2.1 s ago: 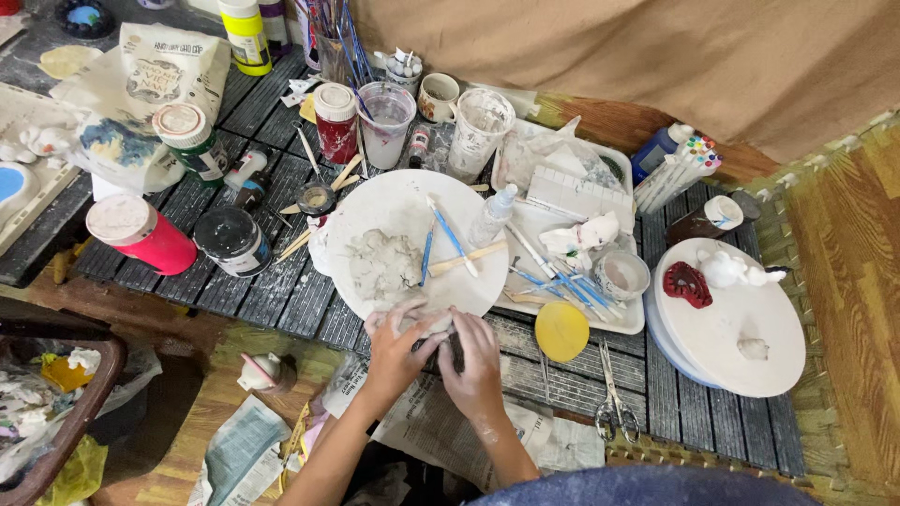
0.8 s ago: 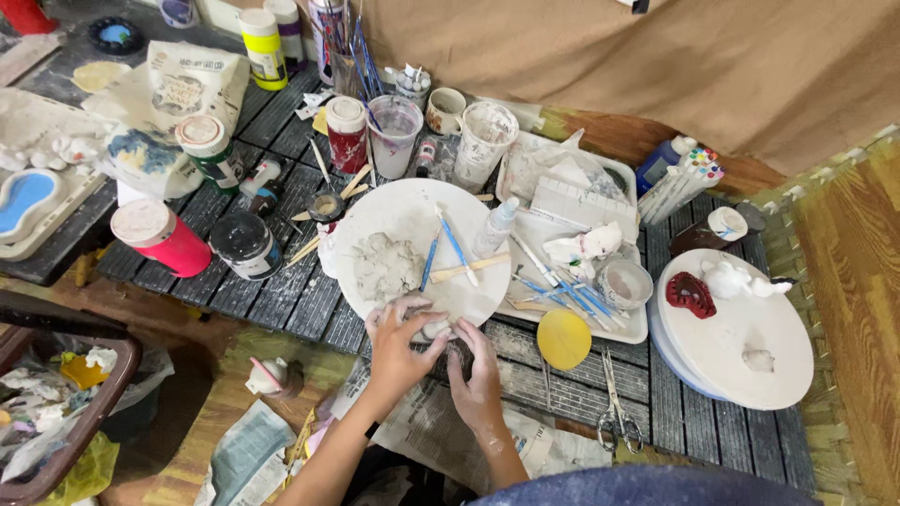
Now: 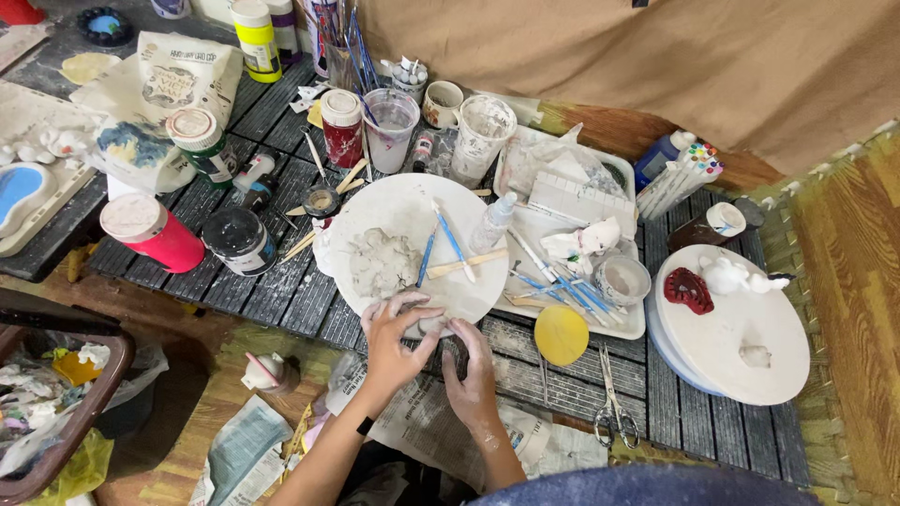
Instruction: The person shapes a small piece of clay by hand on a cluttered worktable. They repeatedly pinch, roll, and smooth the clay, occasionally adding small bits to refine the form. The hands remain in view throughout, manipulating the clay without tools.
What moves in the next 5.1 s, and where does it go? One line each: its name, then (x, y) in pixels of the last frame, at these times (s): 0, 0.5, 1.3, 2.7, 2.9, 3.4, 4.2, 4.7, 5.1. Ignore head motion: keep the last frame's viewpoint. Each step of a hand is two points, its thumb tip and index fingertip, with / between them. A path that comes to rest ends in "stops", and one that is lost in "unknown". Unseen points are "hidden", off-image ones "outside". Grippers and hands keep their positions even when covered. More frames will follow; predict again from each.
right hand: (445, 351)/(455, 321) (444, 354)/(450, 322) (441, 356)/(449, 322) (440, 326)/(444, 312) (440, 328)/(440, 313) (431, 326)/(426, 314) (465, 328)/(456, 308) (469, 328)/(466, 313) (460, 329)/(462, 308)

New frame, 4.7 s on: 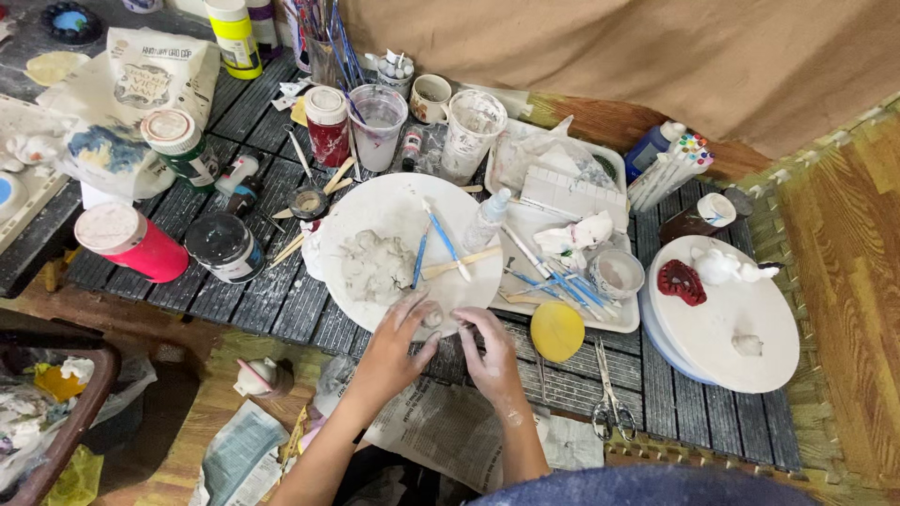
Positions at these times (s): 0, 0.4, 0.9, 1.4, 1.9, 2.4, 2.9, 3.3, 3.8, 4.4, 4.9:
small grey clay figure: (430, 316) (426, 313) (419, 333) (415, 325) (409, 323) (401, 327) (413, 323) stops
left hand: (436, 339)/(432, 306) (434, 330)/(432, 312) (426, 350)/(421, 319) (424, 347)/(414, 314) (419, 342)/(408, 309) (417, 343)/(414, 307) (428, 357)/(411, 307) (428, 352)/(412, 307) (420, 364)/(410, 321) (421, 346)/(418, 313) (428, 333)/(425, 317)
right hand: (461, 329)/(457, 314) (452, 330)/(454, 308) (442, 336)/(439, 316) (434, 340)/(437, 312) (428, 338)/(433, 313) (422, 331)/(424, 309) (418, 336)/(422, 313) (433, 328)/(435, 308) (431, 350)/(436, 319) (435, 348)/(449, 315) (440, 342)/(455, 311)

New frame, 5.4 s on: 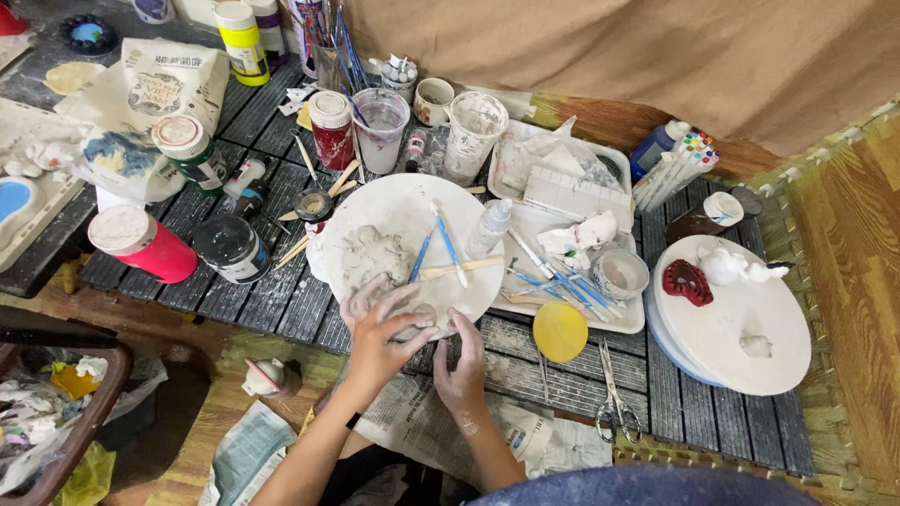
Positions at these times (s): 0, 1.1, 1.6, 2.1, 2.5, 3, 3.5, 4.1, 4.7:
small grey clay figure: (419, 320) (423, 322) (420, 321) (438, 317) (476, 295) (476, 295) (507, 269) (467, 341) (456, 345)
left hand: (434, 335)/(429, 319) (433, 338)/(428, 322) (432, 338)/(427, 324) (427, 351)/(418, 311) (457, 367)/(452, 333) (444, 357)/(445, 330) (408, 355)/(401, 326) (457, 365)/(453, 333) (448, 376)/(452, 338)
right hand: (444, 344)/(456, 312) (447, 343)/(457, 313) (446, 343)/(455, 315) (447, 331)/(455, 314) (508, 307)/(513, 291) (479, 309)/(500, 275) (495, 286)/(503, 261) (479, 357)/(470, 329) (477, 364)/(472, 344)

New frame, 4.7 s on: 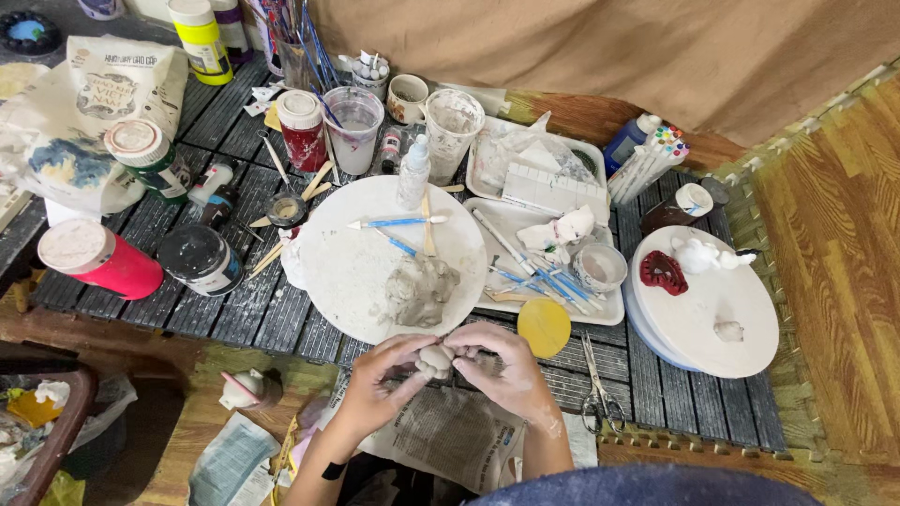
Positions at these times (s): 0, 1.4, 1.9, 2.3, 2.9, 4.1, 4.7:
small grey clay figure: (436, 360) (439, 364) (426, 358) (377, 351) (372, 361) (388, 367) (392, 364)
large lump of grey clay: (419, 291) (419, 291) (419, 291) (407, 292) (401, 290) (416, 288) (416, 288)
left hand: (430, 377)/(432, 339) (432, 383)/(431, 344) (415, 365)/(430, 342) (372, 352)/(389, 326) (369, 360)/(390, 335) (397, 373)/(409, 345) (409, 383)/(407, 347)
right hand: (458, 364)/(452, 344) (460, 371)/(460, 348) (478, 351)/(472, 353) (417, 303)/(421, 262) (414, 302)/(421, 261) (423, 366)/(422, 350) (446, 311)/(450, 289)

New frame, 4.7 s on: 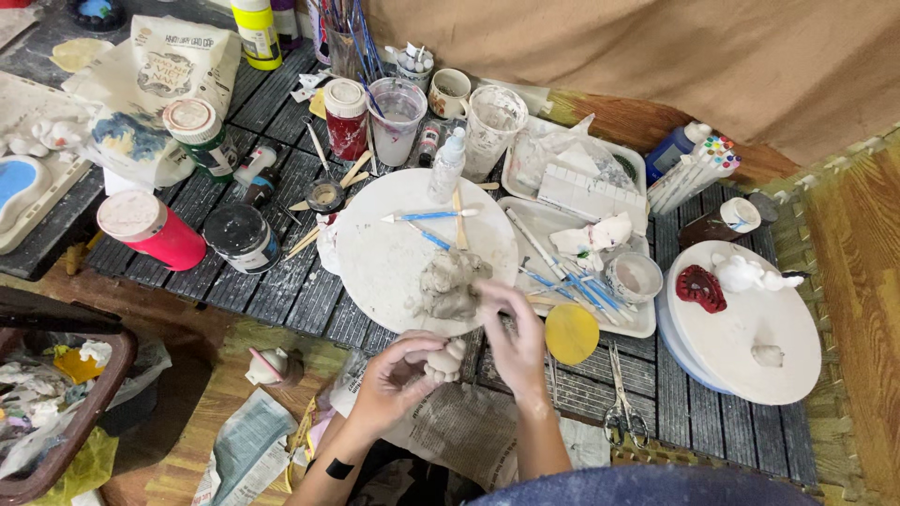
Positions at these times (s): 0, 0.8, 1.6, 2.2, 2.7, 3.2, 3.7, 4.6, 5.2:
small grey clay figure: (444, 361) (431, 350) (456, 354) (449, 361) (452, 363) (453, 360) (457, 366) (415, 332) (420, 344)
large lump of grey clay: (453, 285) (439, 288) (444, 290) (444, 290) (444, 290) (444, 290) (444, 290) (430, 282) (435, 288)
left hand: (440, 380)/(440, 344) (423, 367)/(421, 346) (431, 357)/(451, 341) (437, 364)/(448, 352) (446, 376)/(444, 351) (456, 383)/(446, 344) (459, 379)/(454, 352) (404, 344)/(414, 309) (422, 360)/(418, 323)
right hand: (482, 312)/(487, 289) (458, 306)/(467, 268) (467, 357)/(458, 331) (463, 370)/(468, 344) (464, 372)/(467, 350) (468, 366)/(473, 353) (491, 338)/(481, 327) (426, 294)/(445, 253) (432, 362)/(436, 332)

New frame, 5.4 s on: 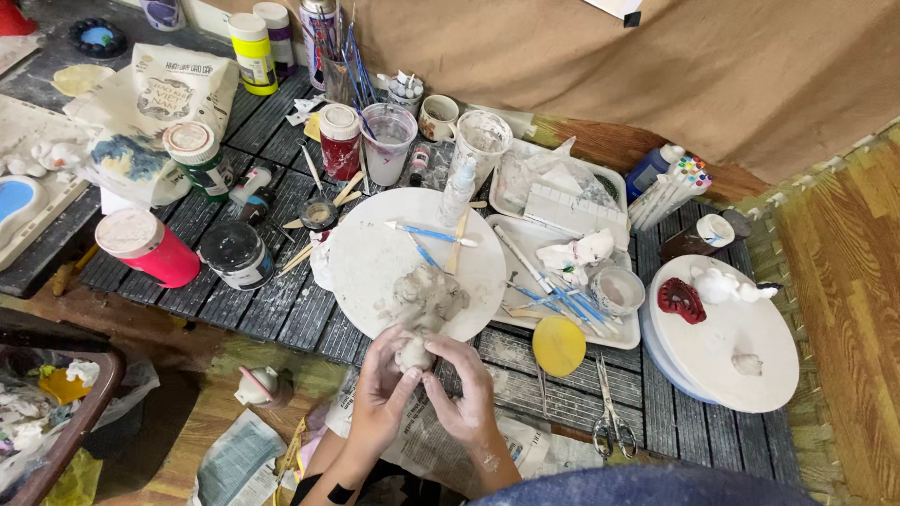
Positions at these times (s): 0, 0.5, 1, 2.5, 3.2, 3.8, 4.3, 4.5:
small grey clay figure: (412, 354) (421, 358) (412, 341) (414, 332) (417, 340) (430, 346) (415, 343) (413, 345)
left hand: (419, 373)/(405, 333) (431, 375)/(416, 340) (416, 359)/(413, 326) (415, 351)/(406, 313) (423, 360)/(415, 323) (423, 372)/(434, 352) (421, 363)/(406, 325) (419, 361)/(412, 324)
right hand: (428, 373)/(432, 342) (440, 375)/(443, 348) (448, 308)/(456, 272) (441, 331)/(435, 316) (441, 338)/(444, 326) (448, 338)/(450, 323) (436, 308)/(438, 277) (434, 307)/(437, 276)

